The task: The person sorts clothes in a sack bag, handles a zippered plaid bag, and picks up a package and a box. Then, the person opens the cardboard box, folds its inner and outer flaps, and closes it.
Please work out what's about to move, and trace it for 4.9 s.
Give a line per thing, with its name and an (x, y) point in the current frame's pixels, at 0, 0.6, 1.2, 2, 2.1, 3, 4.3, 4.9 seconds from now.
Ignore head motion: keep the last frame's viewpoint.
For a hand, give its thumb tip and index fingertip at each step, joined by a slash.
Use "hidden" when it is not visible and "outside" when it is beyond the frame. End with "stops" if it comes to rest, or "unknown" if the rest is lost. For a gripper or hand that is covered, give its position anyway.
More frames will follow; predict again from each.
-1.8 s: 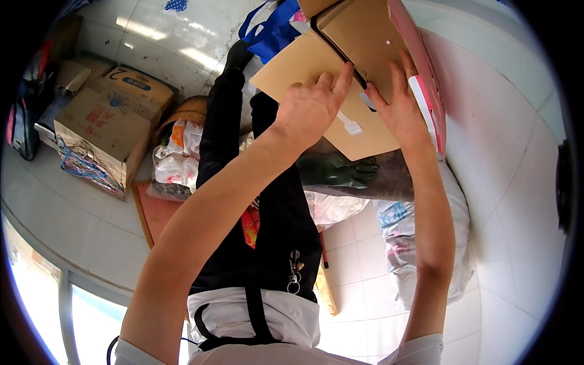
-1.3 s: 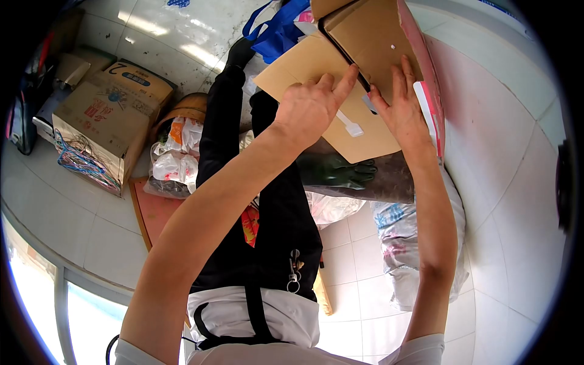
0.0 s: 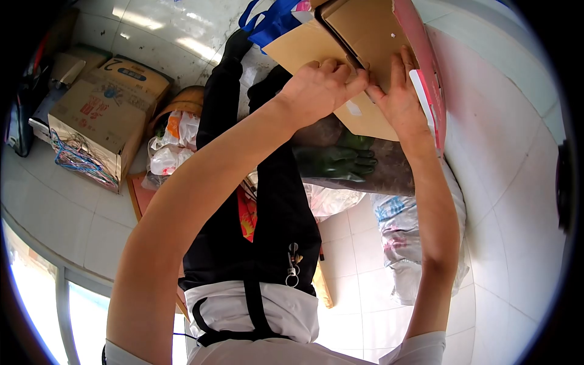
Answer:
pink and brown cardboard box: (370, 50) (368, 52) (368, 47) (367, 49) (366, 49) (364, 52) (377, 62) (372, 53)
left hand: (335, 85)/(360, 70) (359, 69)/(357, 70) (364, 66)/(360, 76) (360, 68)/(356, 72) (360, 68)/(356, 72) (364, 71)/(351, 67) (361, 42)/(375, 13) (366, 42)/(375, 5)
right hand: (376, 74)/(396, 59) (377, 75)/(397, 57) (377, 75)/(400, 56) (374, 74)/(398, 46) (374, 76)/(397, 48) (372, 70)/(395, 51) (373, 69)/(394, 47) (375, 71)/(392, 45)

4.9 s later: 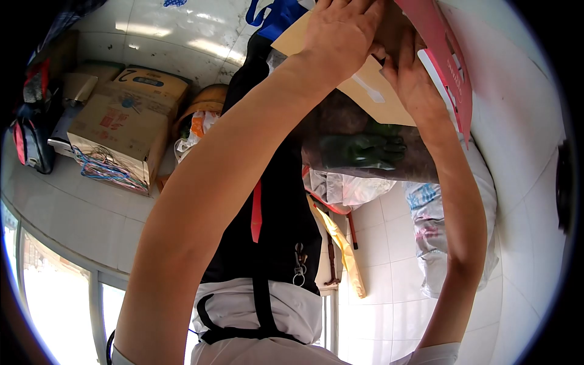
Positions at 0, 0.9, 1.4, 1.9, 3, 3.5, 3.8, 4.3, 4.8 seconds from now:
pink and brown cardboard box: (388, 36) (395, 48) (393, 55) (391, 56) (432, 55) (431, 48) (434, 48) (414, 41) (415, 39)
left hand: (380, 26)/outside (373, 28)/(387, 13) (373, 33)/(392, 17) (379, 35)/(391, 15) (373, 47)/(400, 42) (372, 63)/(397, 45) (368, 72)/(395, 54) (352, 76)/(384, 54) (368, 61)/(394, 38)
right hand: (395, 55)/(408, 27) (403, 73)/(407, 70) (383, 66)/(373, 66) (382, 60)/(380, 61) (474, 78)/(488, 70) (466, 76)/(479, 68) (470, 73)/(484, 64) (448, 80)/(427, 90) (438, 70)/(464, 61)

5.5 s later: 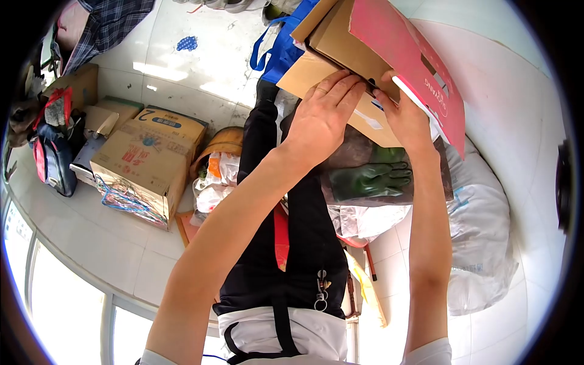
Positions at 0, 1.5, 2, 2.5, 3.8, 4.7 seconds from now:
pink and brown cardboard box: (374, 62) (368, 66) (366, 70) (365, 72) (369, 67) (370, 69)
left hand: (340, 108)/(362, 84) (336, 105)/(364, 80) (332, 107)/(356, 85) (334, 107)/(355, 87) (357, 80)/(349, 78) (353, 81)/(352, 68)
right hand: (378, 91)/(391, 79) (380, 90)/(385, 82) (370, 90)/(376, 84) (368, 90)/(375, 82) (385, 90)/(390, 74) (379, 91)/(389, 80)

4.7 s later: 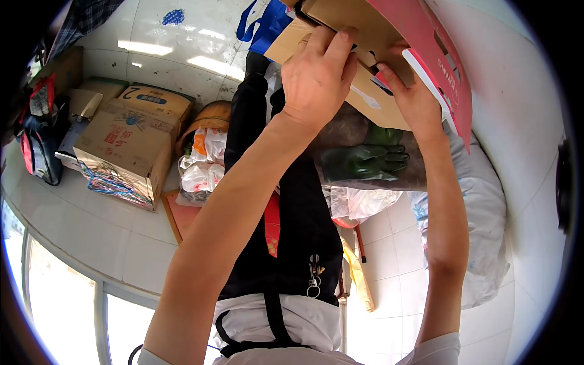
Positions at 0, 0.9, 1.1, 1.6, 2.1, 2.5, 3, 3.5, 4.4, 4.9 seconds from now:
pink and brown cardboard box: (374, 41) (375, 44) (379, 42) (418, 37) (429, 45) (420, 64) (411, 83) (413, 99) (424, 107) (419, 102)
left hand: (352, 53)/(352, 38) (345, 51)/(354, 42) (350, 53)/(359, 43) (325, 36)/outside (293, 24)/outside (308, 31)/(329, 4) (322, 54)/(296, 19) (327, 4)/outside (375, 67)/(342, 4) (353, 33)/(324, 8)
right hand: (382, 67)/(394, 56) (360, 62)/(374, 49) (375, 70)/(389, 56) (487, 73)/(497, 63) (510, 71)/(500, 54) (414, 118)/(420, 107) (426, 137)/(454, 128) (446, 178)/(458, 174) (428, 178)/(432, 167) (425, 176)/(430, 166)

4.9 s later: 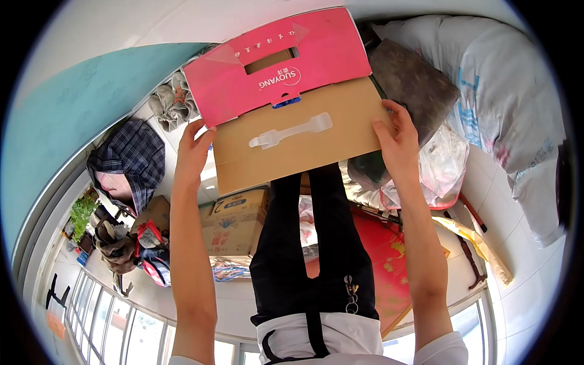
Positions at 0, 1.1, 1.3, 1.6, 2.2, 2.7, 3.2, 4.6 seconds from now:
pink and brown cardboard box: (287, 93) (263, 73) (265, 74) (270, 83) (259, 71) (256, 77) (246, 78) (257, 85)
left hand: (212, 126)/(207, 120) (198, 115)/(200, 112) (185, 119)/(195, 113) (197, 118)/(202, 112) (145, 94)/(154, 77) (155, 99)/(166, 89) (198, 119)/(197, 108) (287, 127)/(268, 112)
right hand: (378, 119)/(383, 103) (323, 67)/(317, 43) (302, 98)/(289, 74) (309, 150)/(305, 126) (299, 119)/(288, 87) (294, 87)/(290, 67) (283, 93)/(281, 75) (289, 95)/(293, 88)

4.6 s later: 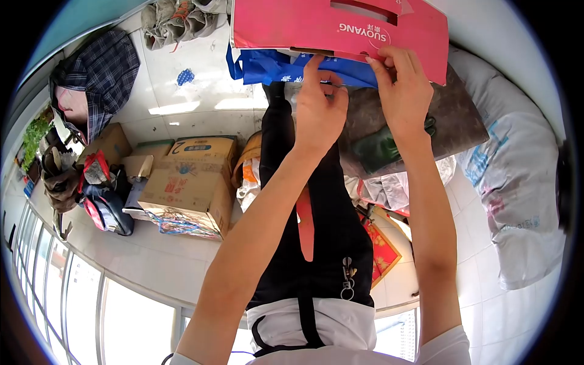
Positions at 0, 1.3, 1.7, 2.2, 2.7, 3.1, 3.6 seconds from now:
pink and brown cardboard box: (339, 27) (338, 37) (338, 39) (342, 41) (341, 40) (342, 36) (330, 17)
left hand: (342, 90)/(325, 62) (337, 97)/(334, 61) (342, 86)/(329, 66) (346, 56)/(347, 60) (344, 54)/(347, 63) (332, 44)/(349, 58) (310, 61)/(324, 64)
right hand: (372, 59)/(383, 56) (369, 61)/(370, 50) (360, 67)/(366, 66) (364, 60)/(371, 57) (363, 66)/(369, 57) (363, 60)/(367, 52) (357, 23)/(364, 12)

